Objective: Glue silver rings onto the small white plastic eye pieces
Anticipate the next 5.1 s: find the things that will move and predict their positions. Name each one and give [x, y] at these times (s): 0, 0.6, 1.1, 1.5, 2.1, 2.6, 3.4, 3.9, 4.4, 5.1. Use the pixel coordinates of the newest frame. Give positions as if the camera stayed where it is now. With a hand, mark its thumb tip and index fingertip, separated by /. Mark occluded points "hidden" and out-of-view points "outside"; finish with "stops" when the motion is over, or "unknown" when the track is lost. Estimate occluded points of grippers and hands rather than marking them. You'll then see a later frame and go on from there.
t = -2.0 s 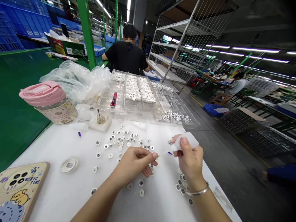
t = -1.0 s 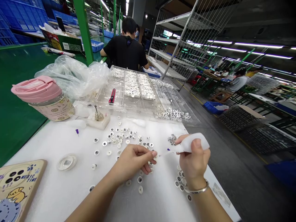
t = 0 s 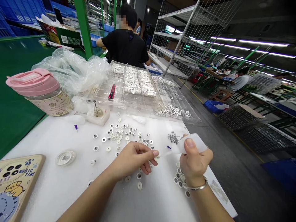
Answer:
white squeeze glue bottle: [191, 144] [193, 148] [191, 152] [193, 148] [195, 148] [193, 146] [194, 149] [194, 146] [193, 153] [192, 150]
right hand: [185, 141]/[190, 157] [185, 144]/[189, 159] [180, 148]/[187, 162] [186, 144]/[188, 159] [188, 144]/[191, 161] [187, 143]/[188, 158] [186, 144]/[188, 159] [189, 142]/[189, 158] [182, 148]/[188, 163] [181, 146]/[186, 160]

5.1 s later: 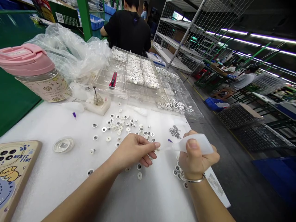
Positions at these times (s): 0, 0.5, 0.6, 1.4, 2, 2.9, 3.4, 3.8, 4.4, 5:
white squeeze glue bottle: [197, 144] [197, 142] [196, 141] [211, 128] [162, 124] stops
thin metal pin tool: [96, 93] [96, 93] [96, 93] [96, 93] [96, 93] [93, 95] [126, 81] [143, 106] [145, 106] [97, 85]
small white plastic eye piece: [159, 148] [159, 148] [159, 148] [156, 143] [137, 122] [131, 115] [131, 116] [131, 117] [132, 117] [134, 120]
left hand: [161, 143]/[156, 155] [161, 143]/[155, 153] [161, 143]/[156, 153] [158, 138]/[154, 149] [137, 116]/[138, 126] [129, 114]/[133, 120] [128, 111]/[132, 119] [130, 111]/[133, 120] [130, 112]/[134, 120] [134, 116]/[137, 124]
right hand: [187, 139]/[190, 154] [188, 137]/[188, 152] [187, 136]/[188, 151] [210, 124]/[199, 118] [157, 127]/[158, 121] [89, 91]/[93, 95] [130, 66]/[131, 69] [153, 97]/[152, 96] [156, 97]/[155, 96] [94, 73]/[96, 76]

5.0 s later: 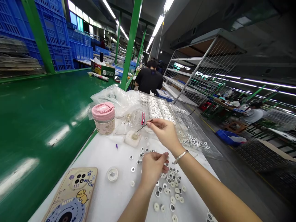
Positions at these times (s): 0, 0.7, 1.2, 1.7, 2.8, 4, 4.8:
thin metal pin tool: [142, 127] [137, 132] stops
small white plastic eye piece: hidden hidden hidden [158, 148] [185, 177] [184, 173] [185, 174]
left hand: [167, 153]/[168, 160] [156, 149]/[153, 154] [156, 152]/[152, 155] [160, 151]/[157, 150] [188, 175]/[186, 181] [185, 171]/[182, 176] [187, 176]/[183, 180]
right hand: [148, 124]/[146, 123] [197, 177]/[191, 167] [222, 213]/[211, 200] outside/[208, 214] [196, 169]/[193, 169] [191, 177]/[188, 173] [188, 179]/[187, 173]

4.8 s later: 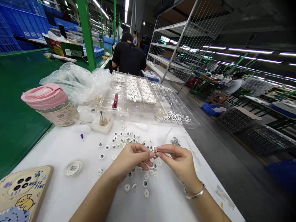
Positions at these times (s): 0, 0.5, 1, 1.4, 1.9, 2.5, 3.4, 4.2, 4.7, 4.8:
white squeeze glue bottle: [166, 136] [166, 136] [166, 136] [166, 136] [166, 136] [187, 141] [192, 151] [196, 152] [198, 154] [198, 154]
small white plastic eye piece: [154, 152] [156, 152] [155, 147] [155, 148] [155, 149] [156, 151] [159, 157] [162, 161] stops
left hand: [155, 153]/[153, 158] [155, 150]/[154, 151] [156, 146]/[156, 150] [155, 146]/[158, 151] [155, 145]/[157, 154] [157, 147]/[159, 158] [161, 152]/[161, 163] [163, 156]/[164, 169] stops
right hand: [158, 155]/[157, 150] [159, 158]/[156, 149] [158, 149]/[155, 143] [160, 152]/[156, 144] [176, 141]/[182, 134] [182, 141]/[181, 132] [186, 148]/[178, 149] [189, 148]/[194, 164] stops

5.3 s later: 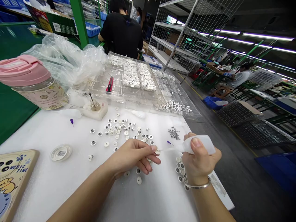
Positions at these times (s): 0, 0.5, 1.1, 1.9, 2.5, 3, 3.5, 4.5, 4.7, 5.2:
white squeeze glue bottle: [199, 145] [198, 145] [197, 146] [197, 142] [195, 144] [196, 146] [193, 150] [163, 129] stops
small white plastic eye piece: [157, 152] [157, 152] [157, 153] [158, 156] [158, 157] [157, 157] [156, 156] [144, 134] [138, 130] [131, 125]
left hand: [159, 146]/[158, 158] [160, 147]/[159, 159] [160, 149]/[158, 160] [162, 152]/[159, 162] [162, 153]/[157, 163] [161, 153]/[155, 163] [159, 151]/[155, 162] [143, 130]/[147, 140] [138, 126]/[141, 134] [127, 121]/[132, 127]
right hand: [193, 139]/[194, 155] [192, 139]/[194, 155] [189, 140]/[193, 156] [192, 137]/[195, 154] [187, 140]/[191, 155] [185, 142]/[191, 157] [183, 146]/[194, 160] [157, 132]/[160, 123] [157, 137]/[168, 117] [91, 109]/[94, 90]

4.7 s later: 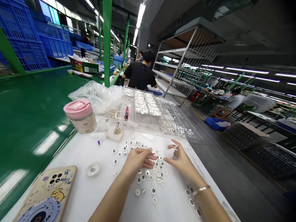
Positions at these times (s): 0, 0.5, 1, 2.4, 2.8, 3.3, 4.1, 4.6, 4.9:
thin metal pin tool: [118, 126] [118, 126] [117, 125] [153, 135] [142, 126] [117, 126] stops
small white plastic eye piece: [153, 152] [147, 147] [142, 142] [143, 141] [143, 142] [144, 142] hidden hidden hidden
small white plastic eye piece: hidden hidden hidden hidden hidden hidden hidden [138, 143] [154, 152]
left hand: [153, 148]/[155, 155] [144, 143]/[147, 149] [141, 138]/[145, 145] [141, 138]/[145, 144] [142, 139]/[145, 144] [143, 141]/[147, 145] [138, 155]/[138, 159] [140, 146]/[138, 148] [155, 152]/[155, 153]
right hand: [167, 158]/[174, 140] [126, 135]/[125, 122] [116, 121]/[120, 125] [163, 129]/[162, 130] [149, 123]/[149, 122] [121, 123]/[122, 117] [192, 180]/[189, 170] [191, 193]/[185, 190] [181, 184]/[178, 183]

